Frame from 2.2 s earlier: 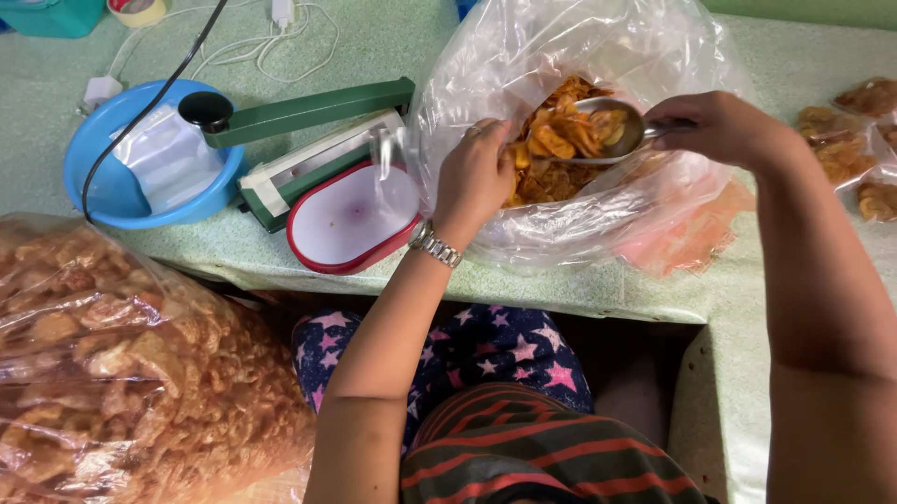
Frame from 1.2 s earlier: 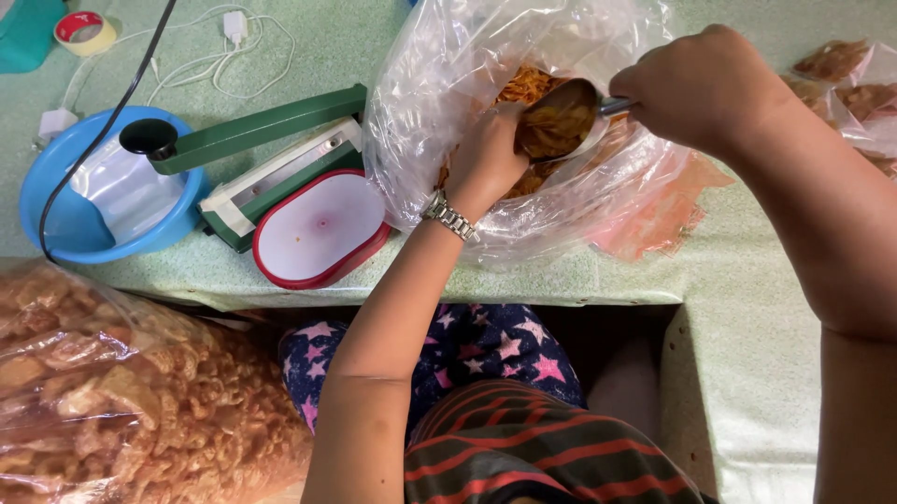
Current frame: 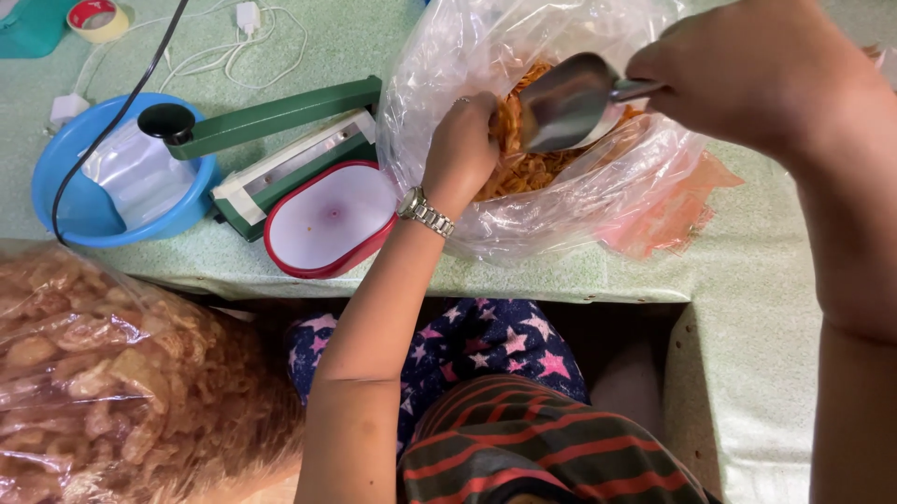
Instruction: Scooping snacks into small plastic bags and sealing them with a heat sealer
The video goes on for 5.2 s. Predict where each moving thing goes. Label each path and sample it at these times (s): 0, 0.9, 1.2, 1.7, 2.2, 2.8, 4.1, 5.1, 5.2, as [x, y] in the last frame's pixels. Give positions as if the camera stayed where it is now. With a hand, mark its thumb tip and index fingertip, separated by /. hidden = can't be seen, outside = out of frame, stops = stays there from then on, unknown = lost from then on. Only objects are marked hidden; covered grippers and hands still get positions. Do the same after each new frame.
metal scoop: [575, 101] hidden hidden [549, 125] stops
small clear plastic snack bag: [510, 132] [490, 139] [488, 142] [488, 114] [365, 191] [303, 212] [432, 169] [251, 199] [245, 190]
left hand: [490, 131]/[495, 123] [462, 137]/[461, 140] [467, 134]/[473, 120] [455, 74]/[458, 42] [391, 237]/[362, 164] [351, 242]/[299, 189] [430, 217]/[381, 153] [296, 212]/[246, 177] [267, 206]/[229, 176]
right hand: [674, 76]/[674, 86] [490, 106]/[492, 103] [502, 139]/[492, 130] [521, 126]/[516, 111] [306, 138]/[299, 110] [407, 154]/[397, 124] [481, 88]/[484, 67] [274, 189]/[259, 164] [270, 185]/[248, 162]

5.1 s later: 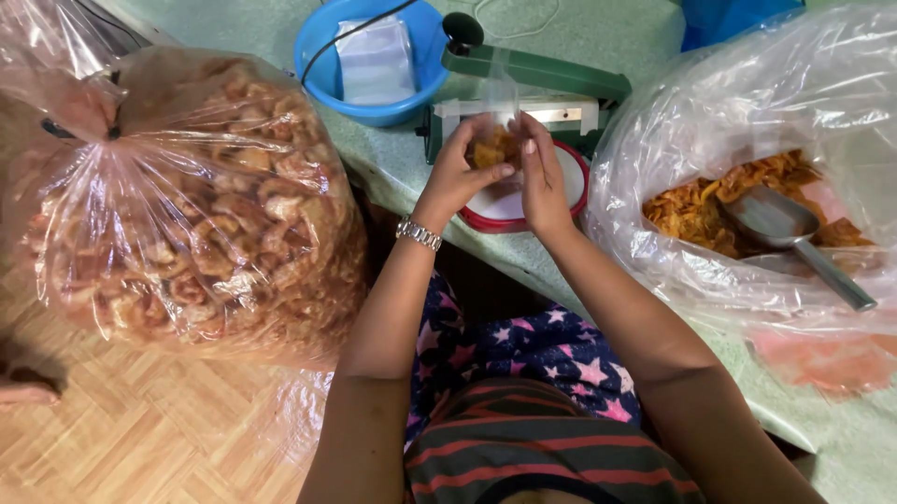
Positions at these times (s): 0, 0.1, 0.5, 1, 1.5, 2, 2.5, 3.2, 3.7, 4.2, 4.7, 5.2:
small clear plastic snack bag: [495, 137] [501, 127] [496, 146] [511, 157] [461, 131] [500, 154] [518, 147] stops
green heat sealer with lever arm: [530, 101] [530, 101] [530, 101] [530, 101] [530, 101] [530, 101] [508, 98] [525, 94] [519, 88] [515, 85] [511, 84] [515, 96]
left hand: [518, 168]/[494, 115] [506, 150]/[489, 108] [494, 118]/[496, 92] [511, 120]/[512, 110] [378, 120]/[378, 123] [425, 112]/[423, 117] [463, 71]/[466, 88] [467, 57]/[467, 64] outside/[469, 41] outside/[467, 36] outside/[467, 23] [452, 107]/[454, 106]
right hand: [529, 140]/[522, 112] [528, 135]/[518, 106] [512, 118]/[520, 88] [535, 114]/[535, 112] [430, 45]/[425, 46] [481, 49]/[487, 67] [532, 66]/[531, 78] [526, 60]/[531, 70] [523, 56]/[533, 70] [523, 57]/[531, 70] [515, 56]/[522, 65] [555, 35]/[563, 28]

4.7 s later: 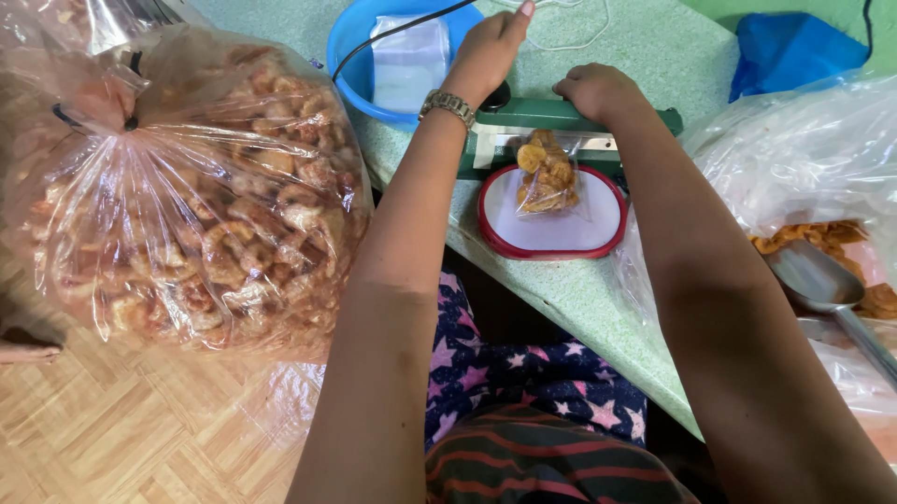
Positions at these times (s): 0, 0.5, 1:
small clear plastic snack bag: [547, 174] [547, 174] [498, 202]
green heat sealer with lever arm: [558, 126] [564, 147] [564, 147]
left hand: [525, 10]/[516, 51] [489, 142]/[492, 140] [496, 204]/[476, 174]
right hand: [561, 86]/[567, 95] [611, 74]/[621, 68] [500, 245]/[521, 190]

